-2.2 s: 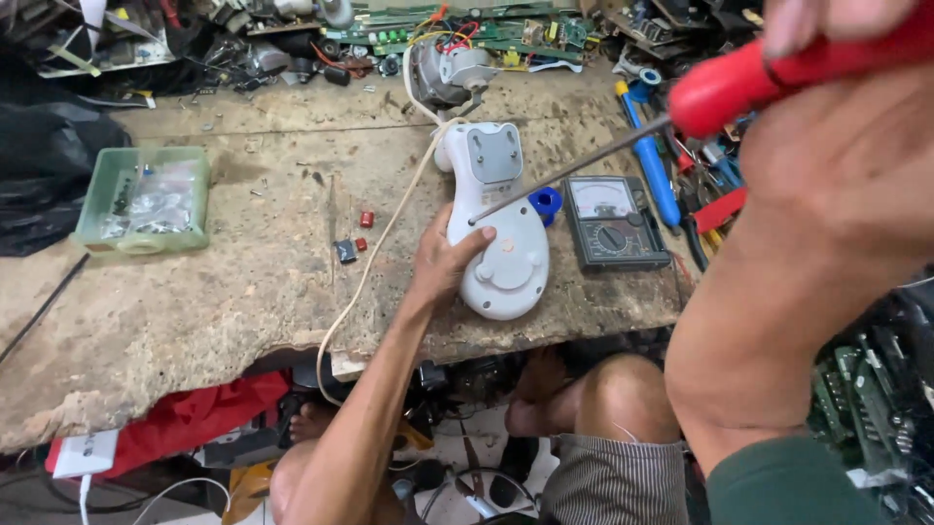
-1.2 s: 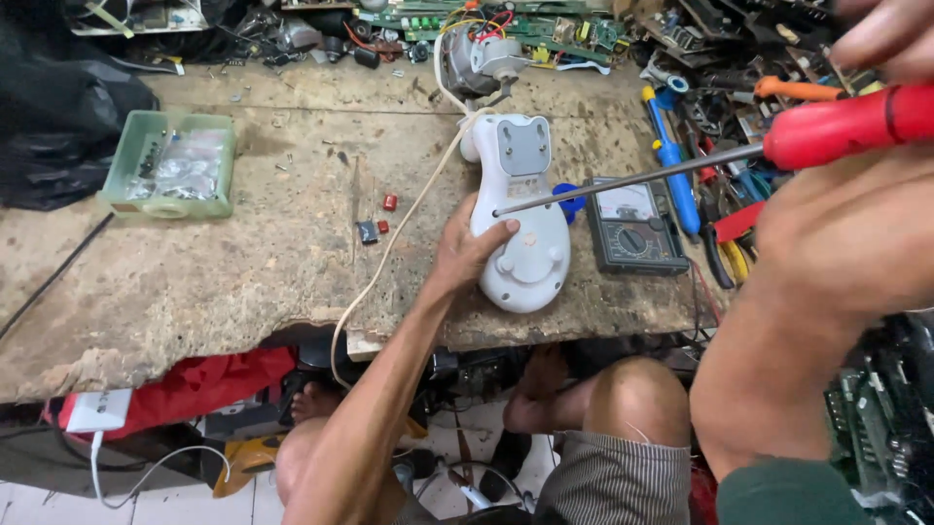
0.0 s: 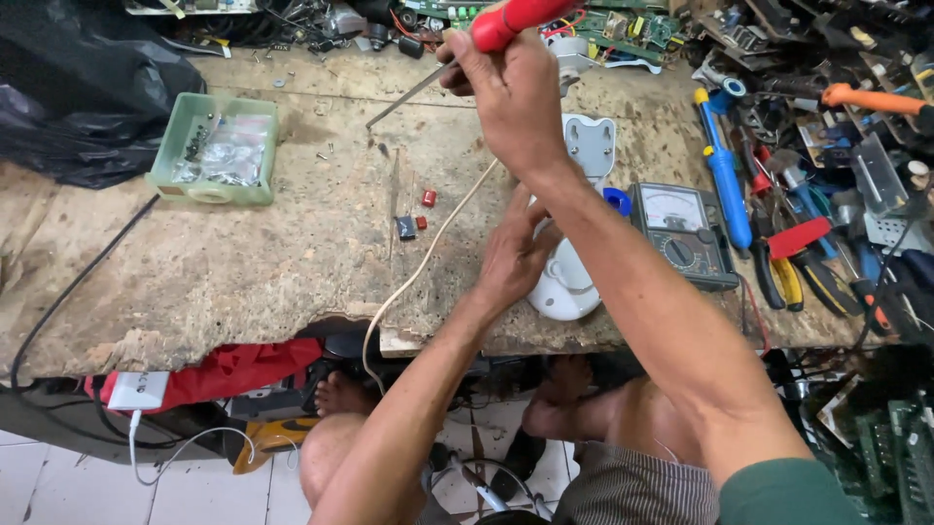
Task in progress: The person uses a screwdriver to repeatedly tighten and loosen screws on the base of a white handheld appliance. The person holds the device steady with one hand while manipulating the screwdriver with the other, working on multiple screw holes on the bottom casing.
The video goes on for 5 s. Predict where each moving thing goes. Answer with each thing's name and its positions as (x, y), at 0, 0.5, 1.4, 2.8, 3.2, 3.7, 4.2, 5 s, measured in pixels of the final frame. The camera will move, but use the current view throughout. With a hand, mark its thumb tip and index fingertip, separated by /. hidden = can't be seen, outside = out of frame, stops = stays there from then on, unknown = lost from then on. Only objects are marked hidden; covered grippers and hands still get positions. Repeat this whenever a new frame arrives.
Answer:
red-handled long screwdriver: (470, 47) (792, 63) outside outside outside (921, 428) outside (929, 468)
white handheld appliance: (572, 226) (572, 217) (579, 217) (578, 217) (574, 218) (567, 213) (585, 207) (586, 208)
left hand: (562, 221)/(568, 197) (568, 230)/(574, 211) (575, 240)/(578, 211) (569, 236)/(581, 219) (564, 235)/(560, 182) (556, 225)/(530, 203) (575, 219)/(545, 193) (577, 220)/(547, 193)
right hand: (452, 36)/(448, 47) outside/(880, 5) outside (881, 182)/(862, 183) outside (921, 434)/(866, 405) (879, 427)/(833, 403) (772, 417)/(768, 394)

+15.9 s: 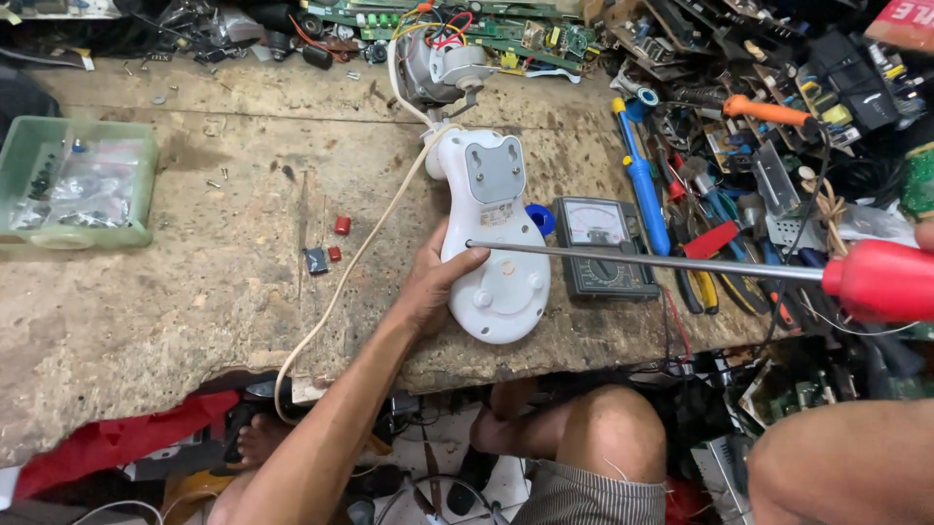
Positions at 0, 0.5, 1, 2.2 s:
red-handled long screwdriver: hidden hidden (770, 294) (845, 170)

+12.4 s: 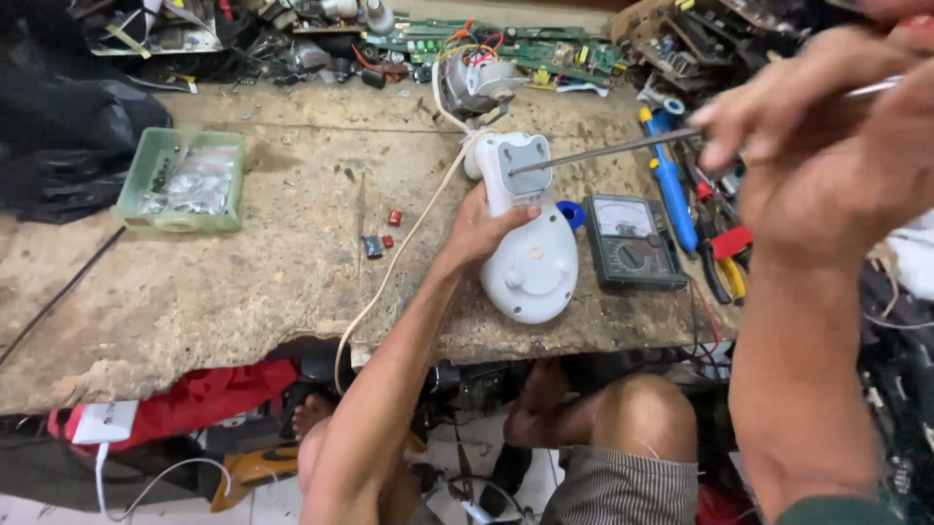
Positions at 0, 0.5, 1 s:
red-handled long screwdriver: (730, 125) (547, 135) (548, 132)
left hand: (536, 212)/(524, 182) (548, 211)/(521, 189) (289, 185)/(269, 187)
right hand: (924, 64)/(801, 103) (528, 171)/(553, 142) (527, 170)/(542, 148)

